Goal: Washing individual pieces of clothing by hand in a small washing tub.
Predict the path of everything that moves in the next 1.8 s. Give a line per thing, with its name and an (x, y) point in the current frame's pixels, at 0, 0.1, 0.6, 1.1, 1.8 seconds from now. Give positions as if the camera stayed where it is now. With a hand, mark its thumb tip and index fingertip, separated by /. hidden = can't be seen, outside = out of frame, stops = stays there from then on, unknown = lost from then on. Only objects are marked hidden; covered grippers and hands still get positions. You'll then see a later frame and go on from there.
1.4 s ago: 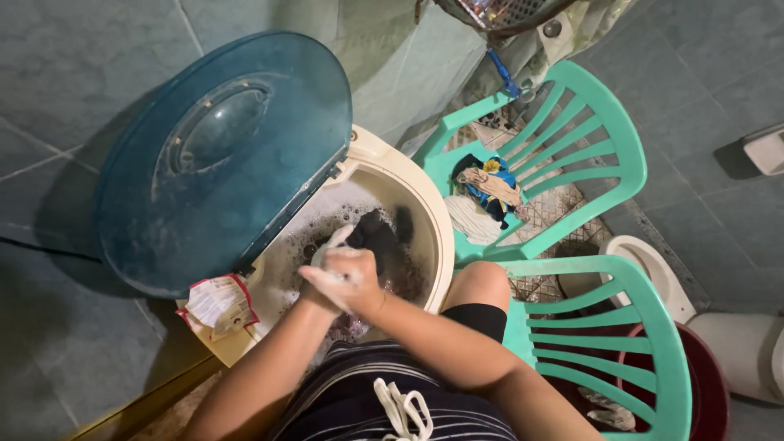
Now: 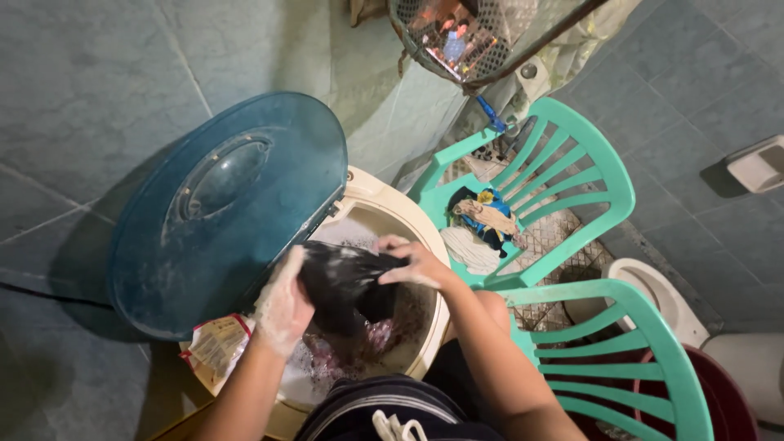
wet black garment: (343, 279) (350, 272) (364, 280) (363, 282) (360, 285)
left hand: (300, 248)/(314, 241) (302, 248)/(320, 241) (349, 269)/(362, 272) (339, 272)/(357, 284) (342, 274)/(357, 285)
right hand: (377, 285)/(373, 262) (363, 274)/(351, 249) (339, 274)/(346, 281) (321, 292)/(336, 300) (314, 303)/(329, 307)

